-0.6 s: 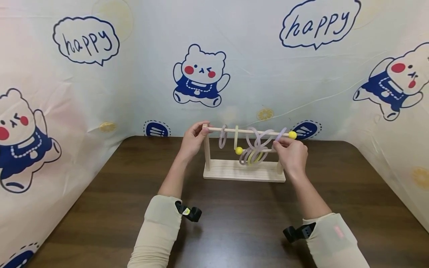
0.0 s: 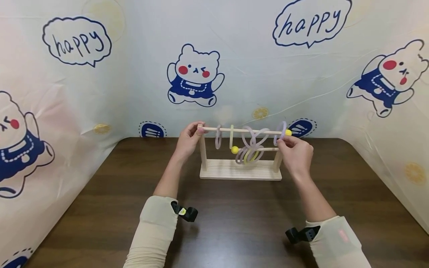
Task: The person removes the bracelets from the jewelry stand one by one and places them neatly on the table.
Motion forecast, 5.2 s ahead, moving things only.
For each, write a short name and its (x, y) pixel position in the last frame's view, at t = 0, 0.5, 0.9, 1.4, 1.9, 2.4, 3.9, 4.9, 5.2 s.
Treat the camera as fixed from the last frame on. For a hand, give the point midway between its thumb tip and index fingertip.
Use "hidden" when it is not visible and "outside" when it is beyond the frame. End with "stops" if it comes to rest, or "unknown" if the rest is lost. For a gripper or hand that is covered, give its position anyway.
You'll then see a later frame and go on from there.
lavender purple bangle: (282, 132) (294, 133) (298, 126) (266, 144) (247, 160) (237, 171) (223, 195) (220, 198) (221, 197)
right hand: (275, 138) (287, 138) (290, 134) (268, 151) (248, 163) (240, 172) (225, 194) stops

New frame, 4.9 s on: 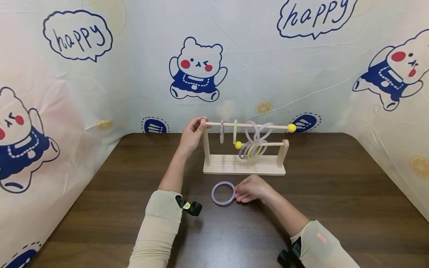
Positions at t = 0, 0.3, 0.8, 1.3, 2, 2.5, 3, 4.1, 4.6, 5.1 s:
pale translucent lilac bangle: (263, 132) (263, 132) (263, 132) (263, 132) (263, 132) (263, 132) (263, 132) (266, 132) (269, 130) (276, 129)
right hand: (229, 192) (230, 190) (233, 187) (236, 177) (252, 145) (255, 132) (254, 133) (259, 133) (263, 132) (270, 131)

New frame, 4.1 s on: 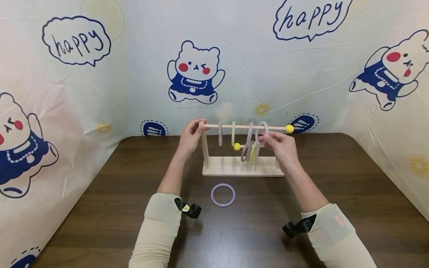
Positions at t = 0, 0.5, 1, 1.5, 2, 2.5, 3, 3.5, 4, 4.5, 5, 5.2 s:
pale translucent lilac bangle: (263, 133) (267, 131) (274, 130) (284, 130) (295, 127) (295, 123) (284, 126) (274, 133) (260, 150) (257, 161) (252, 177) (250, 185)
right hand: (257, 134) (261, 133) (267, 132) (275, 132) (284, 130) (285, 130) (284, 130) (277, 135) (262, 150) (260, 159) (253, 174) (251, 180)

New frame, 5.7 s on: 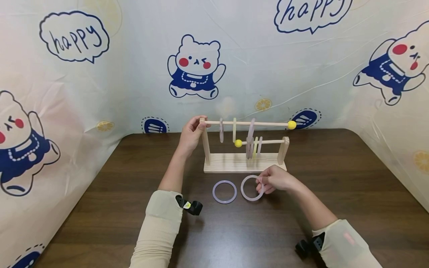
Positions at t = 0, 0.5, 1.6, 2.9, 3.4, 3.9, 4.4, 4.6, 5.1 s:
right hand: (252, 183) (251, 185) (256, 185) (257, 185) (256, 172) (250, 151) (245, 135) stops

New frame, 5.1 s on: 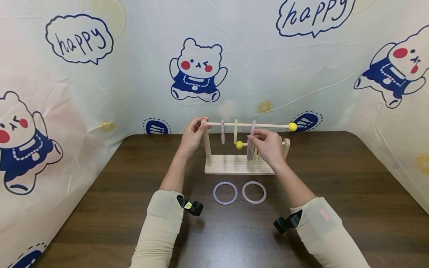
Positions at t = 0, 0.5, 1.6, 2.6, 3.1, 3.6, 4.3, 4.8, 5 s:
pinkish lilac bangle: (253, 132) (255, 129) (263, 129) (273, 130) (281, 130) (288, 129) (297, 128) (304, 126) (306, 128)
right hand: (244, 134) (245, 133) (257, 133) (266, 135) (274, 135) (280, 133) (289, 132) (299, 129) (304, 130)

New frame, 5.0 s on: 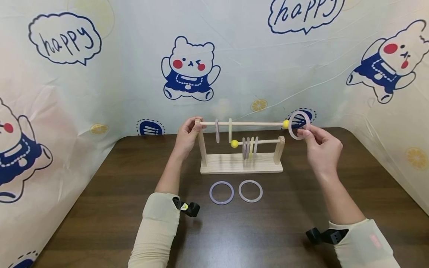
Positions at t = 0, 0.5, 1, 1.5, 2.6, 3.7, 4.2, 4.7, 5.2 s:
pinkish lilac bangle: (300, 125) (295, 137) (288, 146) (282, 156) (277, 174) (277, 184) (279, 187) stops
right hand: (298, 128) (299, 136) (290, 144) (284, 154) (279, 170) (275, 179) (279, 182) stops

